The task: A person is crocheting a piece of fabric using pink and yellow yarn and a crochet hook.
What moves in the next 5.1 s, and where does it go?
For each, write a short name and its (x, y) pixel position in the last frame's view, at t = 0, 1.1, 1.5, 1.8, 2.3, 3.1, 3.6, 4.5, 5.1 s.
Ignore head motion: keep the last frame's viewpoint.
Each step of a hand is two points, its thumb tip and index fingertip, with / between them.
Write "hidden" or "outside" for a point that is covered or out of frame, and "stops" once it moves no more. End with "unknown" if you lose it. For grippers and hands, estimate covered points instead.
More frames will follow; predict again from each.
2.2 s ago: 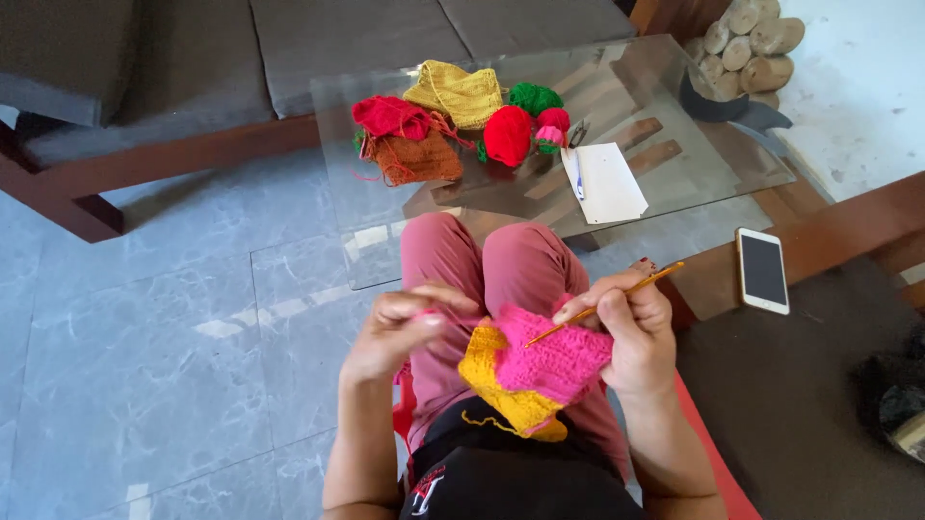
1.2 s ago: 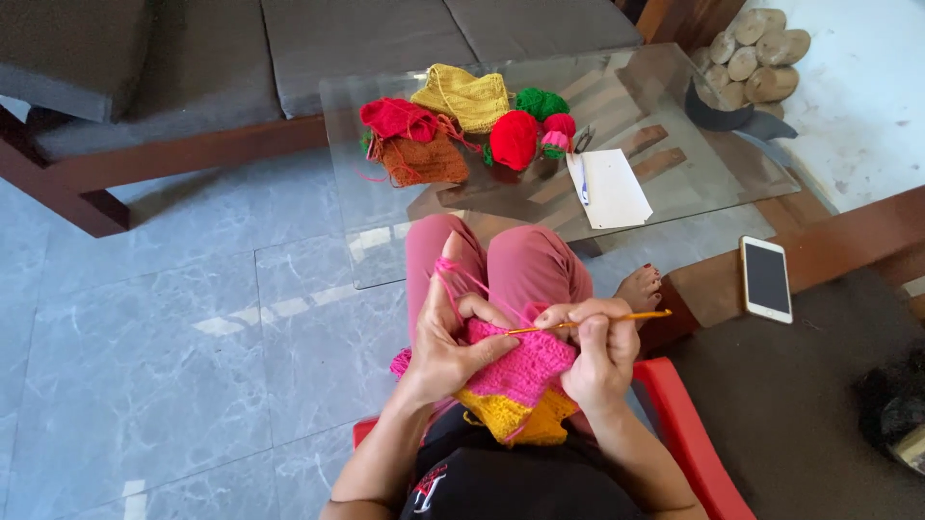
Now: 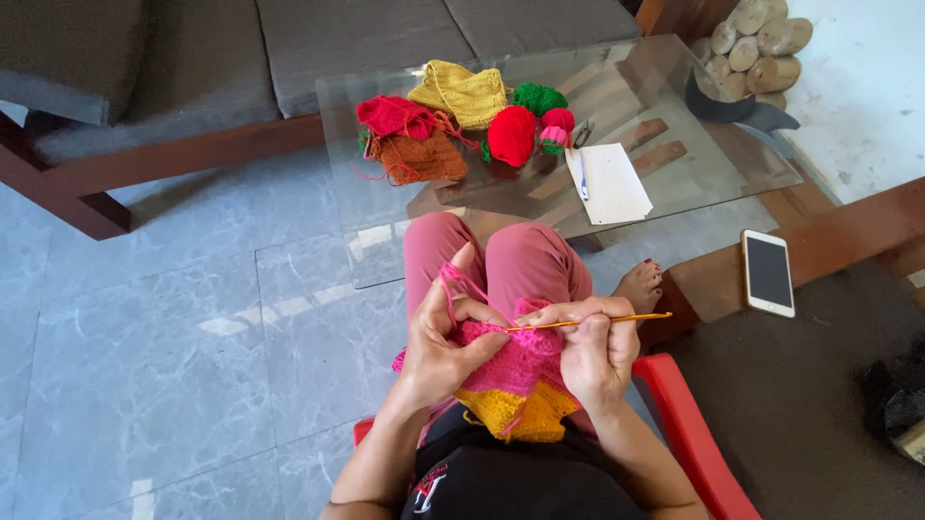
orange crochet hook: (585, 322) (567, 379) (581, 349) (546, 338) (549, 355) (580, 366) (567, 383) (593, 341) (584, 333)
left hand: (515, 341)/(472, 246) (508, 334)/(485, 265) (498, 325)/(490, 286) (517, 336)/(500, 282) (525, 335)/(473, 251) (502, 326)/(495, 267) (505, 322)/(492, 265) (508, 334)/(500, 286) (508, 325)/(500, 279)
right hand: (602, 314)/(579, 318) (544, 379)/(538, 358) (581, 347)/(569, 338) (543, 337)/(529, 329) (527, 353)/(523, 340) (577, 369)/(568, 351) (556, 378)/(557, 367) (587, 335)/(573, 329) (591, 333)/(579, 324)

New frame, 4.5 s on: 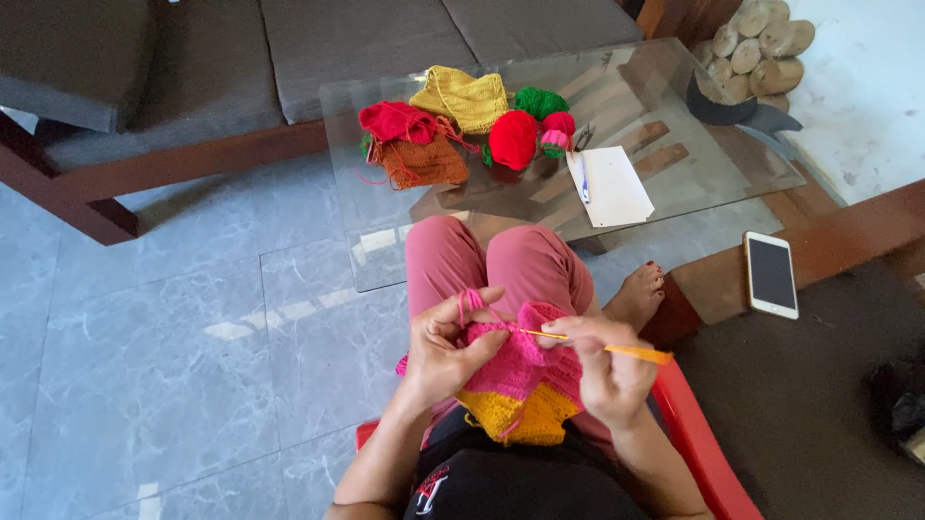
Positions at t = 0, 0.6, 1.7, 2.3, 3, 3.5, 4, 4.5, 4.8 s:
orange crochet hook: (590, 344) (581, 336) (551, 362) (575, 357) (571, 336) (564, 331) (570, 343) (557, 360) (548, 355)
left hand: (506, 337)/(498, 289) (506, 328)/(498, 282) (502, 317)/(456, 247) (502, 316)/(459, 256) (517, 330)/(463, 248) (480, 292)/(456, 255) (506, 373)/(488, 254) (516, 339)/(479, 253) (516, 339)/(475, 255)
right hand: (583, 338)/(569, 331) (588, 336)/(576, 327) (561, 360)/(546, 356) (572, 355)/(564, 343) (569, 339)/(554, 324) (556, 328)/(549, 319) (581, 347)/(559, 338) (555, 347)/(545, 349) (527, 345)/(522, 334)

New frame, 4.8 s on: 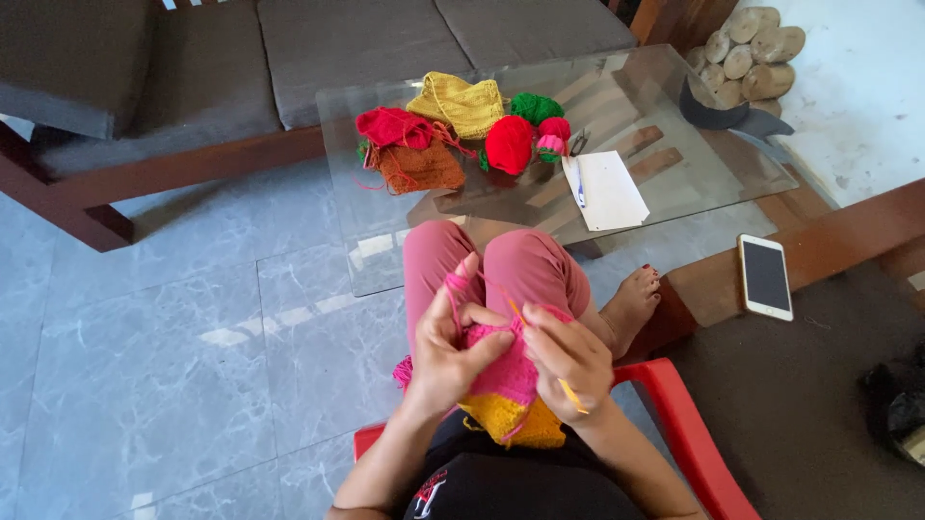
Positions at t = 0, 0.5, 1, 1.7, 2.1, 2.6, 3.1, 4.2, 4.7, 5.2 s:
orange crochet hook: (546, 355) (559, 330) (574, 316) (576, 360) (538, 347) (583, 371) (559, 332) (595, 345) (568, 318) (532, 344)
left hand: (514, 340)/(473, 257) (516, 361)/(505, 274) (506, 355)/(505, 282) (505, 345)/(503, 288) (519, 335)/(493, 272) (499, 332)/(484, 316) (522, 343)/(493, 266) (507, 341)/(480, 261) (508, 340)/(481, 255) (523, 345)/(473, 258)
right hand: (525, 346)/(520, 334) (576, 328)/(551, 328) (600, 306)/(582, 312) (568, 355)/(557, 347) (519, 360)/(526, 346) (577, 371)/(564, 358) (566, 334)/(540, 324) (598, 342)/(577, 334) (571, 309)/(551, 312) (517, 353)/(514, 343)

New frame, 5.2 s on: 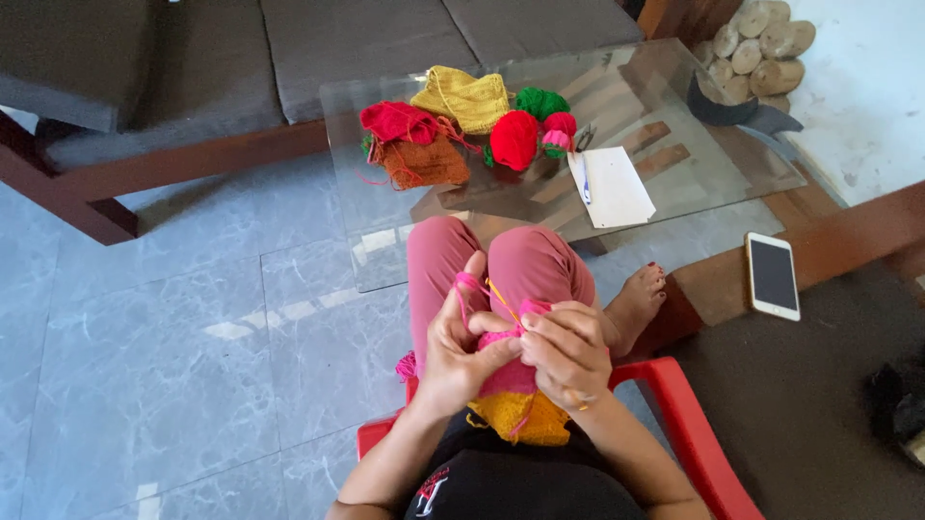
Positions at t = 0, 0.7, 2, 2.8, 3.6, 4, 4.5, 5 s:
orange crochet hook: (536, 344) (593, 355) (589, 340) (592, 361) (585, 359) (573, 327) (585, 322) (587, 345)
left hand: (527, 344)/(478, 256) (486, 349)/(507, 293) (526, 347)/(501, 281) (489, 352)/(504, 299) (484, 354)/(497, 301) (525, 341)/(505, 280) (505, 330)/(494, 281) (488, 354)/(504, 312)
right hand: (521, 352)/(518, 342) (593, 354)/(569, 341) (593, 340)/(573, 332) (572, 362)/(567, 351) (581, 360)/(563, 351) (562, 320)/(548, 315) (597, 321)/(574, 317) (587, 345)/(567, 338)

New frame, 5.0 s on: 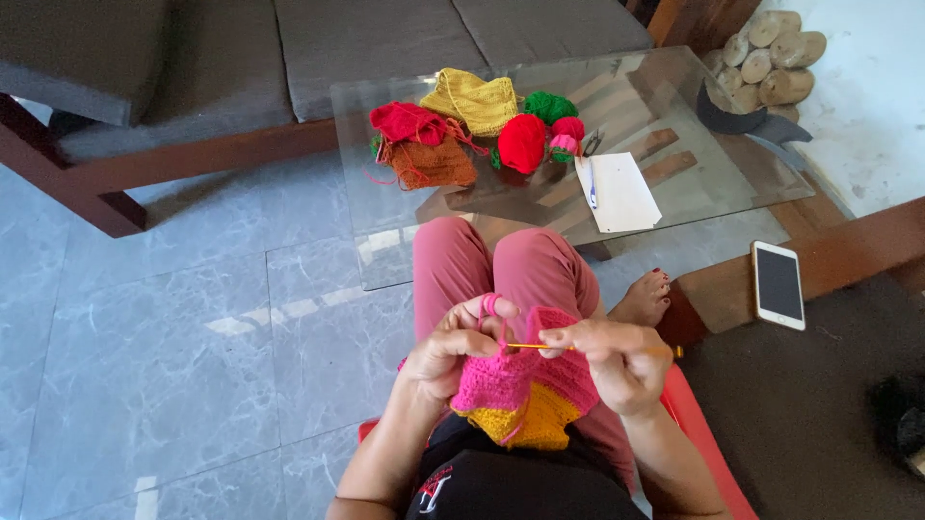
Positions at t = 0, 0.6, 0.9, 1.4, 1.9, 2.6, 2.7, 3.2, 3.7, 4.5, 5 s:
orange crochet hook: (593, 348) (565, 313) (583, 308) (563, 307) (555, 318) (566, 312) (567, 307) (578, 311) (589, 317) (549, 350) (576, 373)
left hand: (493, 355)/(509, 314) (532, 336)/(517, 285) (511, 331)/(506, 286) (501, 323)/(497, 306) (481, 346)/(480, 308) (520, 334)/(499, 267) (520, 336)/(499, 271) (513, 338)/(503, 278) (509, 335)/(506, 287) (510, 332)/(495, 285) (510, 328)/(494, 297)
right hand: (593, 349)/(572, 341) (578, 305)/(560, 306) (599, 301)/(580, 302) (576, 295)/(560, 300) (560, 302)/(543, 311) (581, 310)/(560, 303) (591, 298)/(571, 301) (607, 301)/(588, 306) (601, 311)/(581, 317) (542, 365)/(537, 344) (565, 378)/(558, 360)

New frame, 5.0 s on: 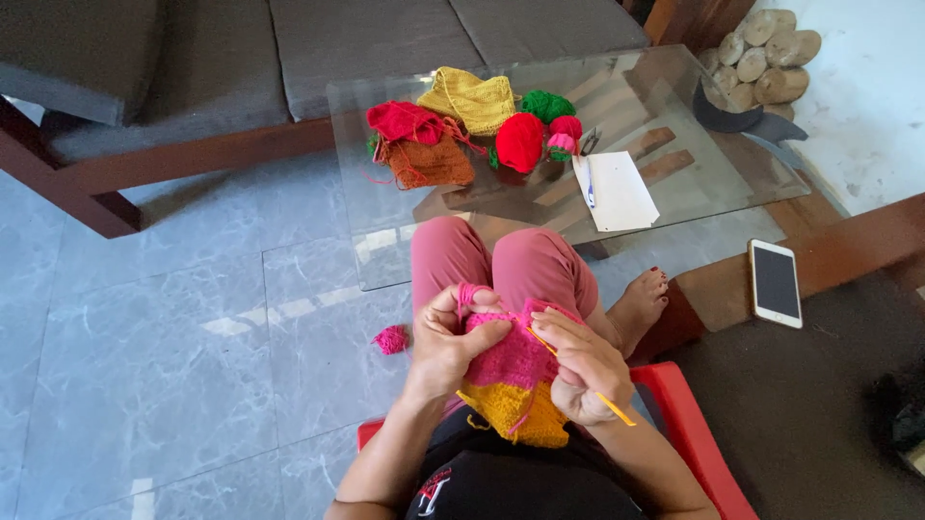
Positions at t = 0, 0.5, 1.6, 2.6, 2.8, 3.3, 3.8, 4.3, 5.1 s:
orange crochet hook: (575, 371) (590, 349) (587, 345) (583, 316) (581, 316) (532, 337) (567, 341) (569, 365) (576, 314)
left hand: (509, 326)/(492, 296) (506, 318)/(482, 295) (509, 325)/(491, 285) (491, 299)/(480, 293) (465, 299)/(459, 308) (519, 330)/(475, 264) (509, 325)/(475, 257) (498, 318)/(481, 268) (514, 323)/(489, 272)
right hand: (565, 377)/(558, 359) (587, 338)/(565, 337) (616, 361)/(597, 347) (602, 311)/(568, 307) (596, 310)/(564, 310) (515, 340)/(517, 332) (567, 349)/(552, 330) (559, 361)/(558, 351) (584, 309)/(566, 306)

